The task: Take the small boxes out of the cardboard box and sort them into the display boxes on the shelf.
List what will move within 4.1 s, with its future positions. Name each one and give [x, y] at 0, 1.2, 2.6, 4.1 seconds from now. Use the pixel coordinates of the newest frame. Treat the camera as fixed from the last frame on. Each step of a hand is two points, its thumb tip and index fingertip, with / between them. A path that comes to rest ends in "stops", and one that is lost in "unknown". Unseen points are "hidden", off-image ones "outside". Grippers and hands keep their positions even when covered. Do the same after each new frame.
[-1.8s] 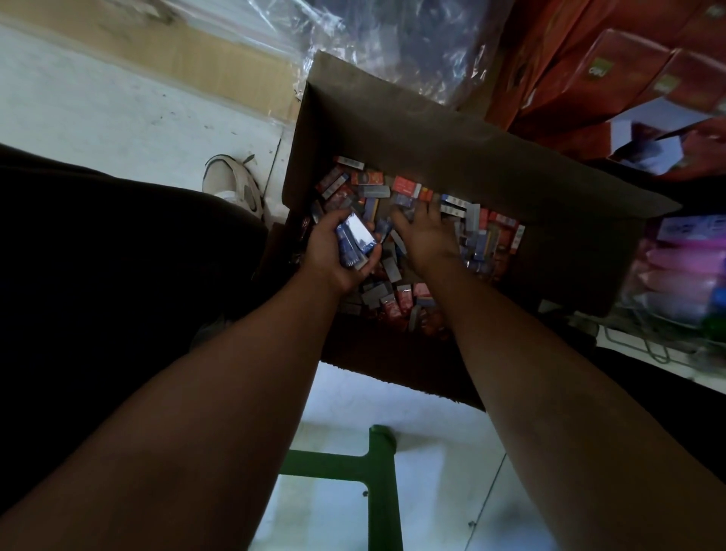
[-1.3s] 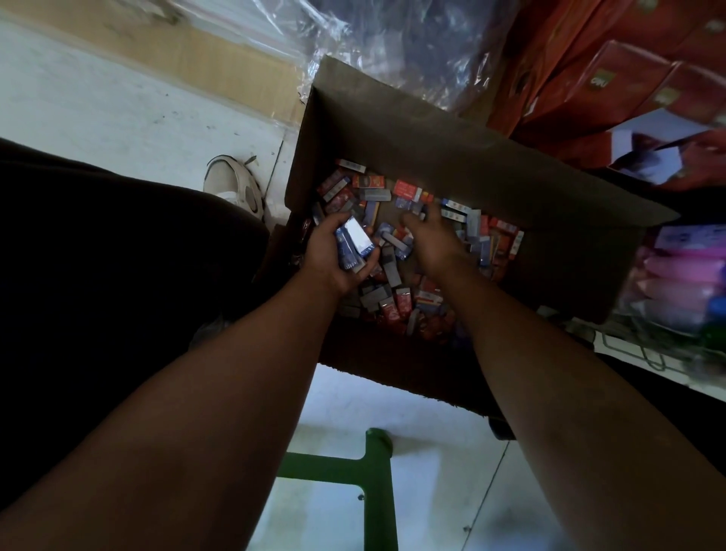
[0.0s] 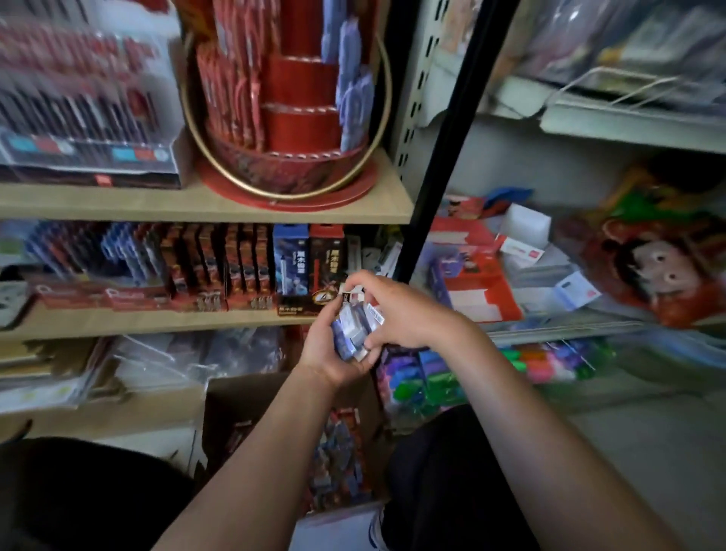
handful of small blue and grey boxes: [353, 327] [484, 269] [501, 254] [509, 287]
small red and white box: [373, 317] [528, 246] hidden [529, 236]
left hand: [345, 297]/[368, 301] [491, 246]/[495, 250] [511, 233]/[518, 238] [523, 267]/[527, 272]
right hand: [369, 344]/[347, 289] [524, 244]/[525, 255] [515, 231]/[512, 233] [567, 283]/[555, 285]

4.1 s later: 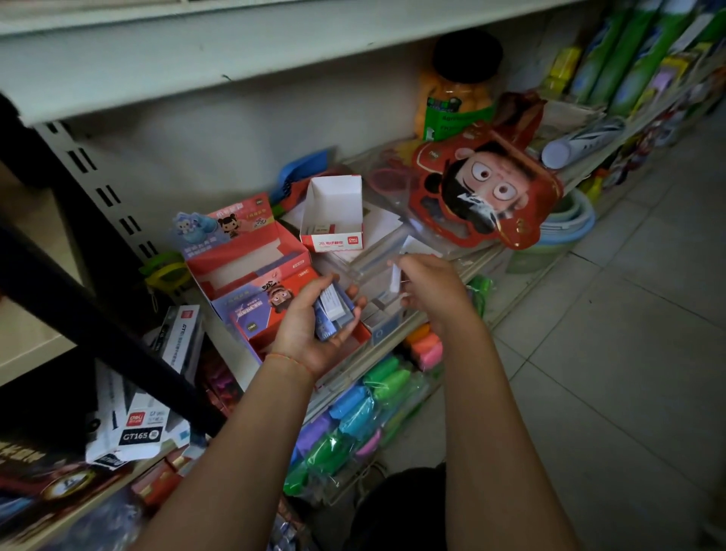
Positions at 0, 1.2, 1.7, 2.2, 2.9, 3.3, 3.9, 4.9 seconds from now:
handful of small blue and grey boxes: [332, 311] [344, 311] [344, 311] [339, 309] [343, 300] [346, 303] [346, 305] [335, 297]
small grey box: hidden hidden hidden [342, 293] [345, 275] [404, 288] hidden hidden
left hand: [336, 275]/[345, 279] [352, 274]/[363, 279] [352, 276]/[362, 282] [341, 267]/[363, 270] [331, 257]/[358, 259] [345, 268]/[355, 272] [345, 271]/[351, 277] [325, 267]/[355, 263]
right hand: [399, 265]/[387, 274] [412, 280]/[411, 273] [403, 290]/[413, 300] [335, 296]/[354, 294] [351, 278]/[354, 271] [407, 281]/[407, 272] [417, 287]/[422, 276] [342, 285]/[342, 282]

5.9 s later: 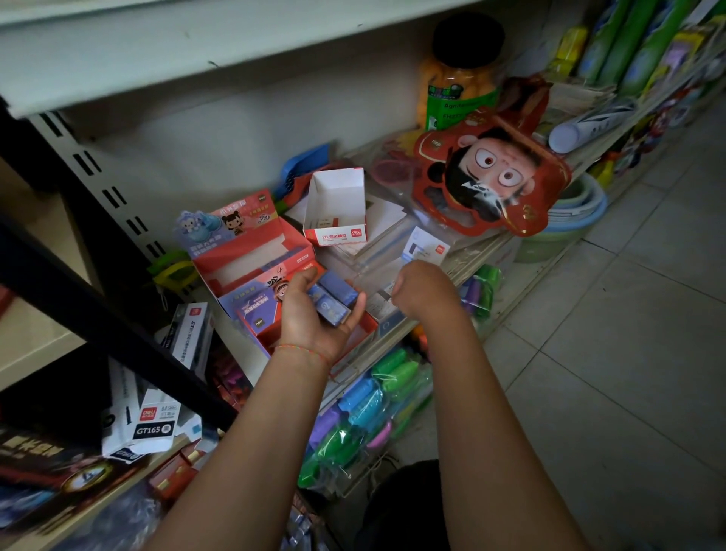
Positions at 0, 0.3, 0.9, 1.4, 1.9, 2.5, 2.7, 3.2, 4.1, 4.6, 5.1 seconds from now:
small grey box: hidden hidden hidden hidden [333, 274] [379, 296] [376, 294] hidden hidden hidden hidden
left hand: [323, 267]/[335, 272] [323, 267]/[337, 271] [316, 271]/[346, 270] [303, 263]/[347, 258] [298, 260]/[334, 251] [306, 267]/[326, 265] [307, 267]/[330, 266] [307, 267]/[331, 265] [308, 268]/[328, 268] [304, 270]/[316, 269] [305, 270]/[318, 268]
right hand: [391, 293]/[403, 286] [392, 286]/[403, 289] [385, 303]/[390, 306] [346, 307]/[316, 270] [333, 295]/[333, 258] [387, 284]/[384, 270] [382, 278]/[382, 273] [391, 289]/[391, 281] [373, 279]/[373, 282] [378, 295]/[362, 298] [384, 291]/[370, 287]

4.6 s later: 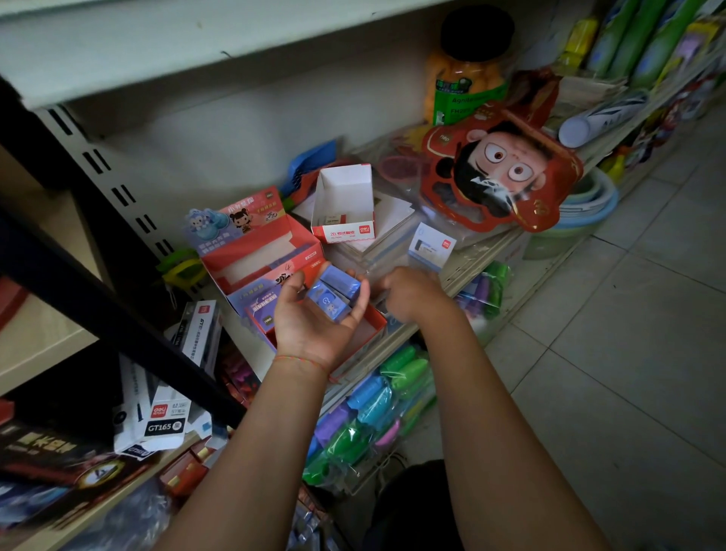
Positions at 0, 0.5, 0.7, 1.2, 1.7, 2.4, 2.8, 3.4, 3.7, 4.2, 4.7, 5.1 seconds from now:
handful of small blue and grey boxes: [334, 292] [335, 292] [336, 292] [353, 303] [349, 307] [342, 309] stops
small grey box: hidden hidden hidden hidden [358, 302] [394, 264] [384, 294] [383, 268] [383, 255] [389, 278] [389, 299] hidden
left hand: [313, 267]/[325, 265] [314, 267]/[328, 265] [315, 266]/[339, 262] [330, 269]/[372, 270] [327, 273]/[371, 274] [345, 274]/[354, 276] [355, 279]/[356, 286] [352, 281]/[354, 289] [350, 281]/[353, 288] [353, 281]/[356, 287] [353, 282]/[356, 288] [343, 278]/[358, 283]
right hand: [386, 292]/[370, 295] [393, 288]/[378, 284] [393, 272]/[381, 274] [361, 304]/[334, 285] [363, 314]/[341, 288] [388, 248]/[379, 239] [395, 273]/[385, 278] [394, 290]/[394, 286] [390, 259]/[390, 258] [383, 282]/[388, 277] [395, 284]/[388, 279] [399, 284]/[392, 278]

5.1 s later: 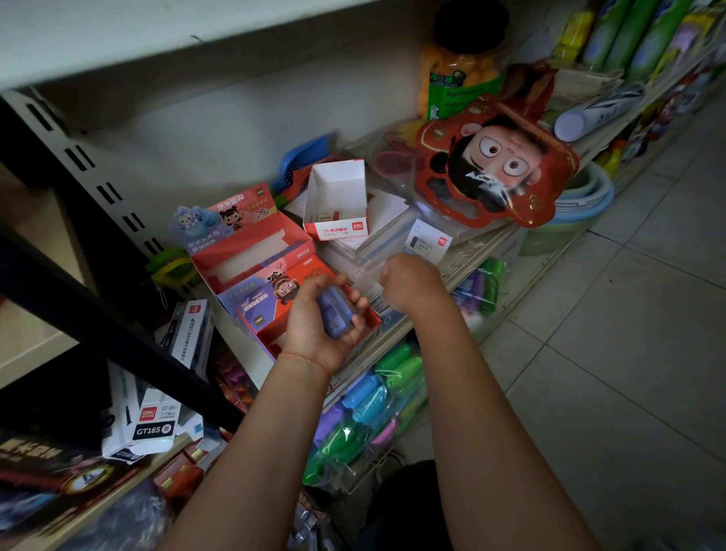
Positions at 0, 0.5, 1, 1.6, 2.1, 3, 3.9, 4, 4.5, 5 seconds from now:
small grey box: hidden [346, 277] [403, 271] [395, 276] [396, 276] [390, 281] hidden hidden hidden hidden
small blue box: hidden hidden hidden hidden hidden [337, 315] [312, 302] [306, 309] [280, 305] [302, 302]
small blue box: hidden hidden hidden hidden hidden [350, 304] [326, 286] [321, 292] [347, 264] [335, 256]
left hand: [335, 276]/[351, 280] [308, 261]/[349, 259] [340, 270]/[360, 273] [342, 272]/[359, 275] [338, 275]/[357, 277] [337, 278]/[356, 279] [280, 263]/[322, 255] [280, 267]/[322, 263] [302, 311]/[296, 305] [305, 289]/[302, 287]
right hand: [393, 281]/[386, 276] [354, 279]/[342, 274] [403, 260]/[411, 257] [419, 257]/[426, 256] [405, 284]/[414, 278] [378, 279]/[399, 270] [326, 285]/[351, 301] [322, 297]/[340, 305] [336, 255]/[329, 262] [330, 246]/[334, 246]

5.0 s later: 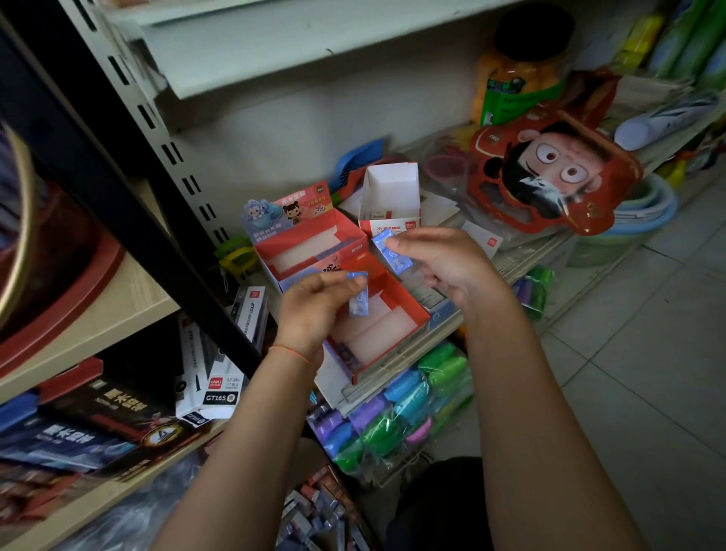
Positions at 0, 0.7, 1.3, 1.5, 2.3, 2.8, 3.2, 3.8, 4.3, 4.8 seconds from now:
small blue box: [358, 293] [298, 232] hidden hidden hidden hidden hidden hidden hidden hidden
small blue box: [392, 251] [344, 210] [343, 235] [346, 237] hidden hidden hidden hidden hidden hidden
left hand: [363, 281]/[359, 279] [300, 232]/[293, 230] [328, 241]/[326, 249] [328, 242]/[334, 259] [241, 479]/[247, 501] outside outside outside outside outside
right hand: [389, 242]/[392, 242] [342, 205]/[335, 194] [346, 230]/[345, 222] [351, 226]/[353, 220] [254, 431]/[245, 442] outside outside outside outside outside

